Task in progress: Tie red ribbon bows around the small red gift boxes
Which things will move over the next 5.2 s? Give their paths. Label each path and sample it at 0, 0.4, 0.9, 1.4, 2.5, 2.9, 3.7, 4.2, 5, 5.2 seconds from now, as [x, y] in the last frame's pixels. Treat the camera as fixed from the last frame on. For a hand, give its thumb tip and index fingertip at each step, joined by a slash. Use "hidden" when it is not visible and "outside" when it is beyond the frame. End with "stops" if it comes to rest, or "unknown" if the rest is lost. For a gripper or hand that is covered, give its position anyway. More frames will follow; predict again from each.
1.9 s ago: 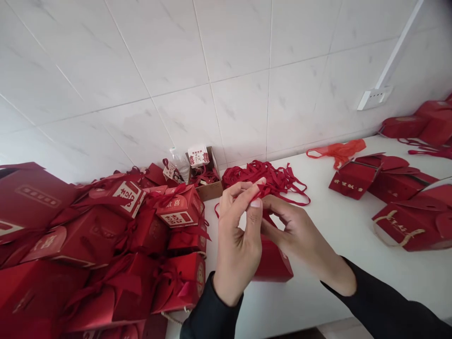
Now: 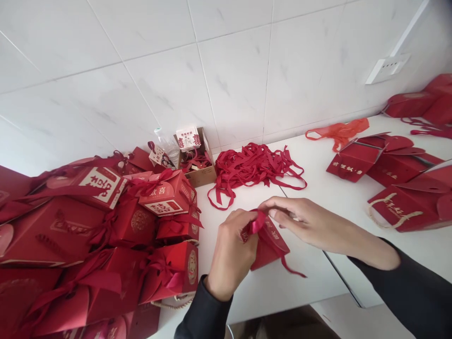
red satin ribbon: [258, 223] [259, 228] [257, 227] [262, 237] [269, 236] [271, 230] [265, 230] [270, 228] [266, 226] [266, 225]
left hand: [253, 230]/[268, 226] [250, 225]/[254, 224] [250, 231]/[248, 244] [239, 246]/[238, 258] [254, 231]/[254, 231] [268, 239]/[271, 238] [261, 233]/[259, 241] [262, 224]/[258, 222] [267, 229]/[263, 217] [264, 228]/[270, 232]
right hand: [269, 211]/[262, 218] [263, 226]/[259, 233] [270, 216]/[277, 226] [292, 225]/[322, 233] [296, 229]/[302, 242] [274, 231]/[265, 231] [285, 228]/[291, 234] [276, 231]/[264, 224] [270, 220]/[272, 228] [272, 220]/[273, 228]

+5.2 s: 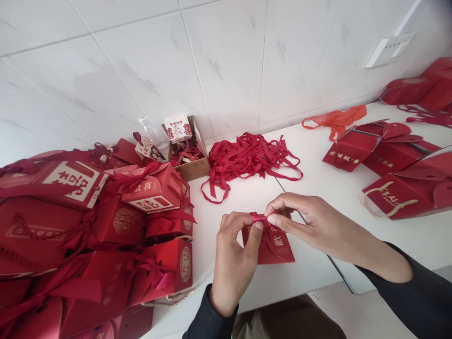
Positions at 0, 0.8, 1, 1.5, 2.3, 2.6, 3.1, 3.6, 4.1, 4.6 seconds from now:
small red gift box with gold characters: [270, 241] [276, 253] [278, 254] [278, 253] [277, 251] [277, 252] [278, 250] [277, 250] stops
red satin ribbon: [261, 219] [264, 219] [263, 225] [264, 232] [269, 226] [267, 225] [268, 226] [267, 225] [264, 225] [261, 225]
left hand: [259, 223]/[265, 227] [276, 217]/[275, 228] [277, 219]/[277, 234] [277, 224]/[284, 234] [273, 224]/[276, 245] [272, 221]/[277, 238] [270, 221]/[279, 234] [270, 218]/[275, 239] [262, 212]/[272, 224] [279, 228]/[271, 227]
right hand: [267, 215]/[269, 223] [269, 232]/[266, 234] [267, 227]/[264, 231] [266, 228]/[266, 232] [266, 216]/[267, 227] [272, 217]/[272, 222] [270, 216]/[271, 223] [268, 218]/[273, 226] [276, 225]/[274, 229] [280, 235]/[276, 235]

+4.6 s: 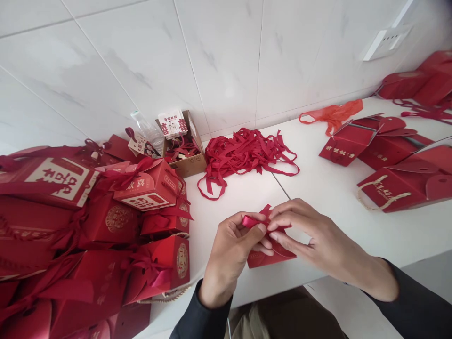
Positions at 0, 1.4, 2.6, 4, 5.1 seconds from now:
small red gift box with gold characters: [270, 245] [266, 244] [263, 244] [263, 241] [259, 240]
red satin ribbon: [257, 220] [254, 226] [255, 225] [256, 220] [254, 232]
left hand: [275, 224]/[267, 222] [251, 232]/[264, 229] [250, 236]/[257, 232] [255, 228]/[255, 220] [238, 244]/[244, 236]
right hand: [276, 230]/[272, 230] [265, 228]/[267, 235] [263, 221]/[261, 224] [263, 210]/[264, 216] [258, 201]/[272, 212]

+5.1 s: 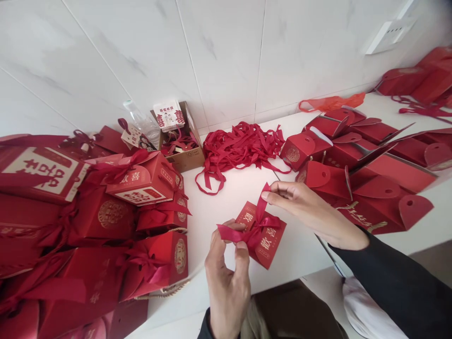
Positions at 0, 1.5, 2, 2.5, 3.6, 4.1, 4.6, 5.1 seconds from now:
left hand: [238, 239]/[244, 231] [243, 257]/[248, 259] [241, 233]/[244, 234] [236, 242]/[233, 232] [234, 234]/[235, 234] [221, 236]/[218, 227] [257, 226]/[256, 222] [237, 242]/[243, 233]
right hand: [259, 195]/[273, 206] [272, 222]/[271, 228] [255, 195]/[265, 205] [272, 226]/[266, 216] [271, 248]/[278, 207] [264, 258]/[275, 213] [266, 211]/[259, 208] [277, 222]/[271, 216]

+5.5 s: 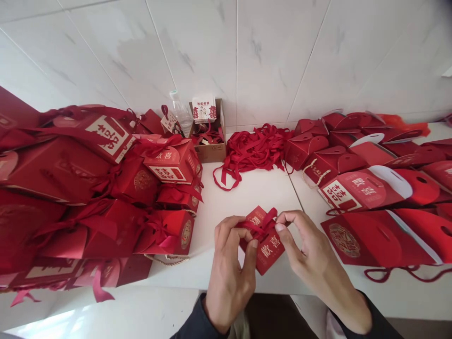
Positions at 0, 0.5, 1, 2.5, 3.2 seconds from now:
small red gift box with gold characters: [261, 239] [260, 238] [257, 234] [239, 224] [248, 228]
red satin ribbon: [260, 232] [258, 232] [258, 230] [236, 222] [247, 224]
left hand: [250, 238]/[254, 245] [239, 239]/[241, 223] [252, 245]/[251, 241] [236, 250]/[192, 227] [236, 249]/[229, 225]
right hand: [280, 223]/[279, 227] [282, 215]/[278, 201] [276, 222]/[276, 222] [297, 229]/[290, 220] [267, 222]/[263, 224]

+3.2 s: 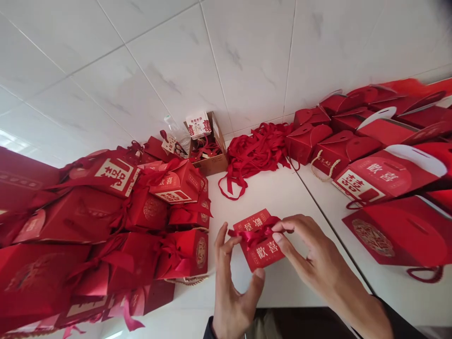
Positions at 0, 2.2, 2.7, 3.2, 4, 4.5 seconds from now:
small red gift box with gold characters: [259, 240] outside hidden hidden hidden hidden
large red gift box with round gold emblem: [397, 234] [397, 234] [397, 234] [434, 217] outside outside
red gift box with gold cord handle: [340, 155] [340, 155] [340, 155] [340, 155] [358, 141] [363, 135]

